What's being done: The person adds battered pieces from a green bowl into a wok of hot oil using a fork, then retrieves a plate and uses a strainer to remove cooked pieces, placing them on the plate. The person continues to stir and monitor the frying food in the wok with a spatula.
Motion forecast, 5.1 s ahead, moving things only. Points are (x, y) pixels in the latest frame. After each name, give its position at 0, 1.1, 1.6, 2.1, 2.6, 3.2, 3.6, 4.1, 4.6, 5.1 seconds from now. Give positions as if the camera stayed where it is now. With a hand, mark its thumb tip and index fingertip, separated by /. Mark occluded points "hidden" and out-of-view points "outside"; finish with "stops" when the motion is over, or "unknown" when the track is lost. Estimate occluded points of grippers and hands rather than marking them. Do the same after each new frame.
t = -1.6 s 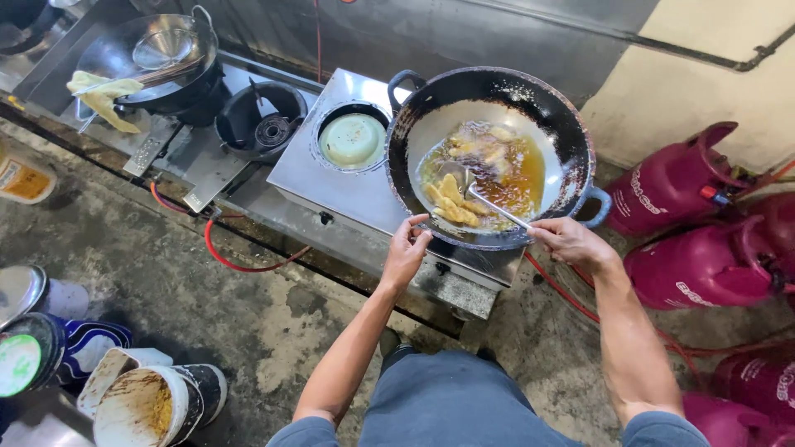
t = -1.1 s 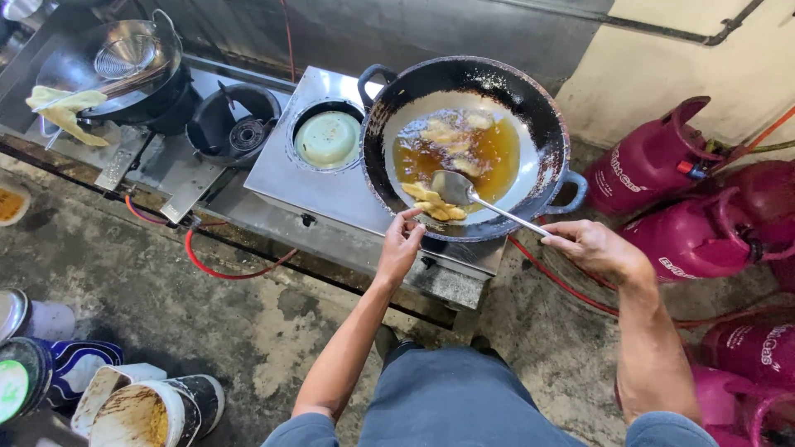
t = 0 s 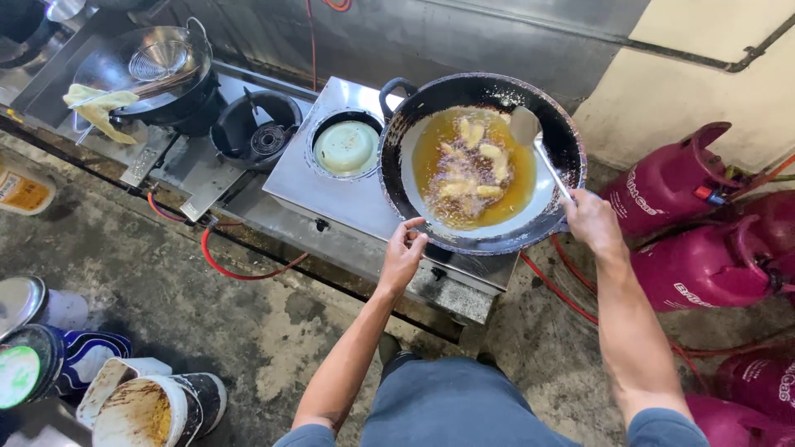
long-handled metal spatula: (544, 154) (486, 194) (547, 205) (501, 195) (481, 191) (485, 212) (511, 217) (518, 225) (510, 227) (510, 221)
right hand: (561, 199)/(564, 195) (539, 231)/(530, 230) (564, 228)/(562, 229) (521, 221)/(523, 219) (508, 222)/(509, 221) (531, 251)/(531, 246) (564, 261)/(565, 245) (562, 261)/(560, 245) (556, 253)/(545, 245) (565, 254)/(558, 253)

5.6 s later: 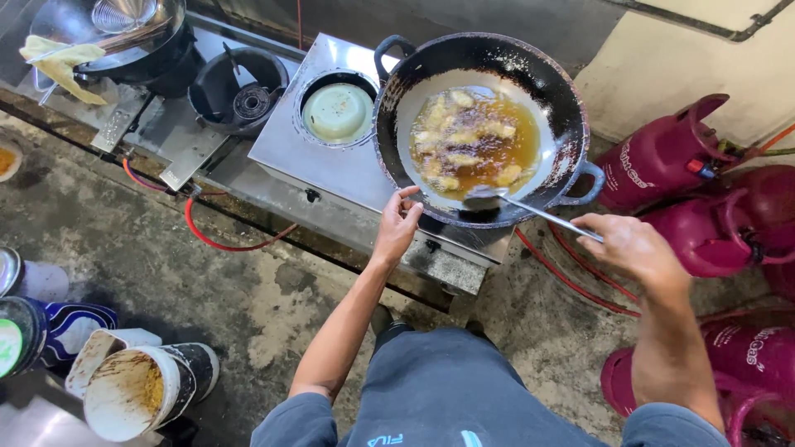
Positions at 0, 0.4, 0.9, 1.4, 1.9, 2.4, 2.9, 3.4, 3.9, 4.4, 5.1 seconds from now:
long-handled metal spatula: (525, 207) (506, 166) (496, 136) (492, 157) (486, 184) (535, 138) (486, 165) (461, 162) (540, 157) (483, 170) (468, 183)
left hand: (421, 205)/(418, 189) (421, 208)/(416, 191) (420, 211)/(416, 194) (423, 208)/(421, 192) (423, 209)/(423, 193) (420, 210)/(420, 193) (414, 210)/(411, 194) (413, 210)/(410, 194) (412, 211)/(410, 194) (409, 211)/(406, 195) (406, 211)/(403, 194)
right hand: (580, 242)/(575, 222) (536, 203)/(535, 188) (525, 172)/(519, 159) (529, 188)/(522, 174) (532, 213)/(527, 199) (555, 183)/(558, 174) (513, 188)/(507, 185) (498, 196)/(491, 191) (561, 199)/(561, 195) (506, 195)/(504, 200) (505, 213)/(503, 200)

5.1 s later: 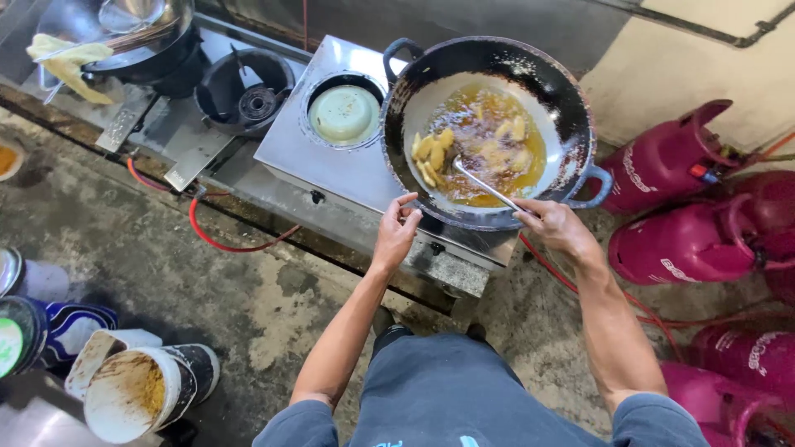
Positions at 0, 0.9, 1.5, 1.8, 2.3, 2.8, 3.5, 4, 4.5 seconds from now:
long-handled metal spatula: (481, 185) (515, 219) (502, 157) (502, 145) (539, 159) (488, 181) (479, 196) (497, 193) (493, 174)
right hand: (518, 215)/(515, 202) (567, 249)/(561, 230) (531, 194)/(529, 179) (537, 184)/(532, 168) (556, 188)/(555, 182) (523, 204)/(514, 200) (531, 229)/(520, 220) (568, 233)/(561, 214) (536, 210)/(537, 194)

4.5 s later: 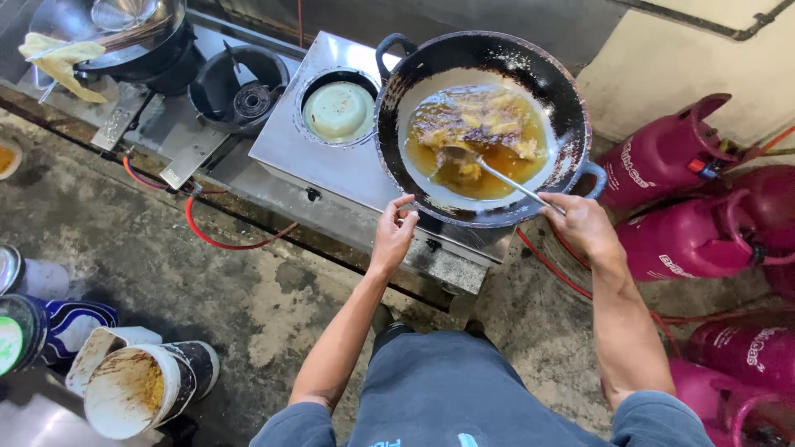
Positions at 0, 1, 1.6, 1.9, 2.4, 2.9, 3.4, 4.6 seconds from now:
long-handled metal spatula: (497, 174) (524, 134) (519, 122) (505, 131) (479, 158) (493, 188) (513, 161) (542, 147)
right hand: (540, 211)/(541, 194) (545, 169)/(545, 167) (547, 164)/(546, 158) (528, 161)/(526, 161) (517, 181)/(509, 182) (546, 210)/(537, 213) (561, 205)/(551, 201) (566, 187)/(567, 179)

